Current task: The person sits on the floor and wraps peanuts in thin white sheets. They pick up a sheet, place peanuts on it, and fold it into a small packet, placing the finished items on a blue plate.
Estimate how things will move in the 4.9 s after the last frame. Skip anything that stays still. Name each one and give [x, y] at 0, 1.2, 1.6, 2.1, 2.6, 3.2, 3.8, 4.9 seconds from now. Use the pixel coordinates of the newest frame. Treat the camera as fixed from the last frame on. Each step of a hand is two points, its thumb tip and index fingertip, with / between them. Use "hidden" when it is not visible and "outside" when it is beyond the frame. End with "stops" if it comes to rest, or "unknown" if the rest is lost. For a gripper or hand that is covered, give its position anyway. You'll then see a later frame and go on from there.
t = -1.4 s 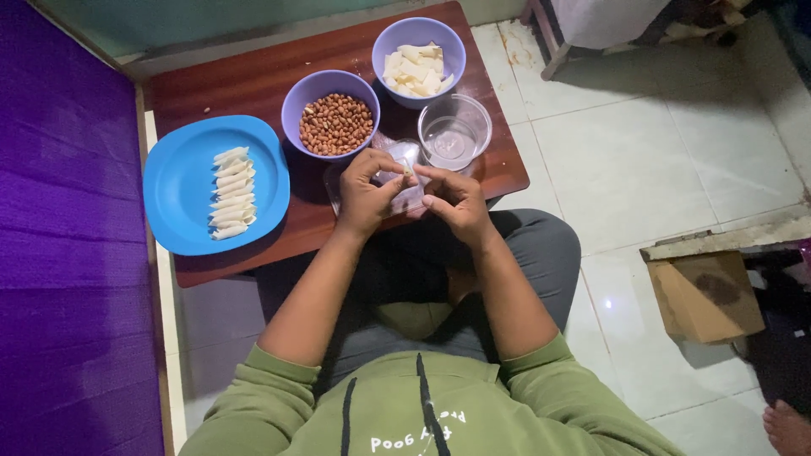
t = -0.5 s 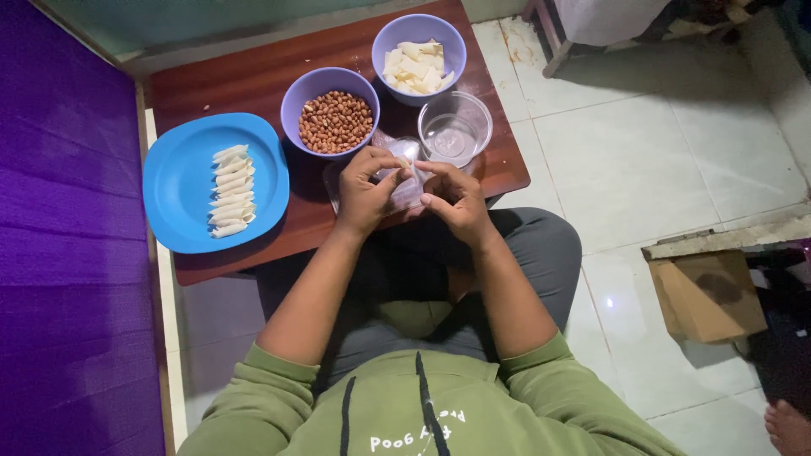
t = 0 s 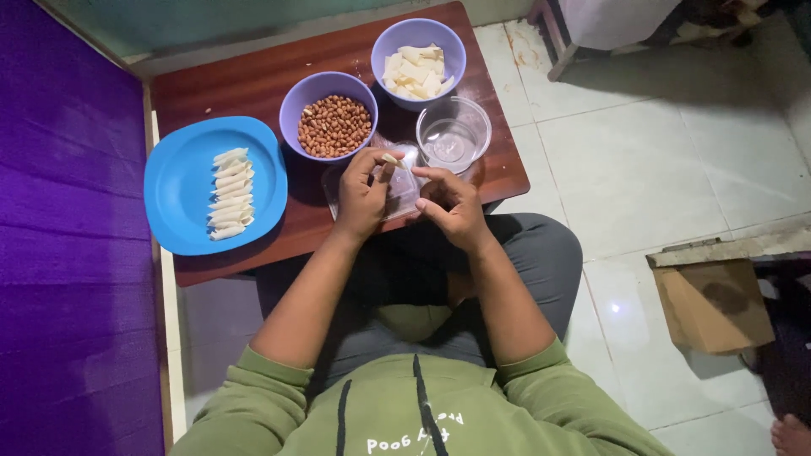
small white rolled peanut wrapper: [393, 160] [396, 167] [400, 171] [401, 172] [404, 174] [404, 176] [404, 181] [412, 191]
left hand: [397, 162]/[404, 158] [405, 171]/[403, 169] [409, 175]/[401, 171] [408, 178]/[404, 172] [414, 182]/[404, 175] [415, 184]/[402, 177] [415, 185]/[404, 174] [416, 194]/[412, 186]

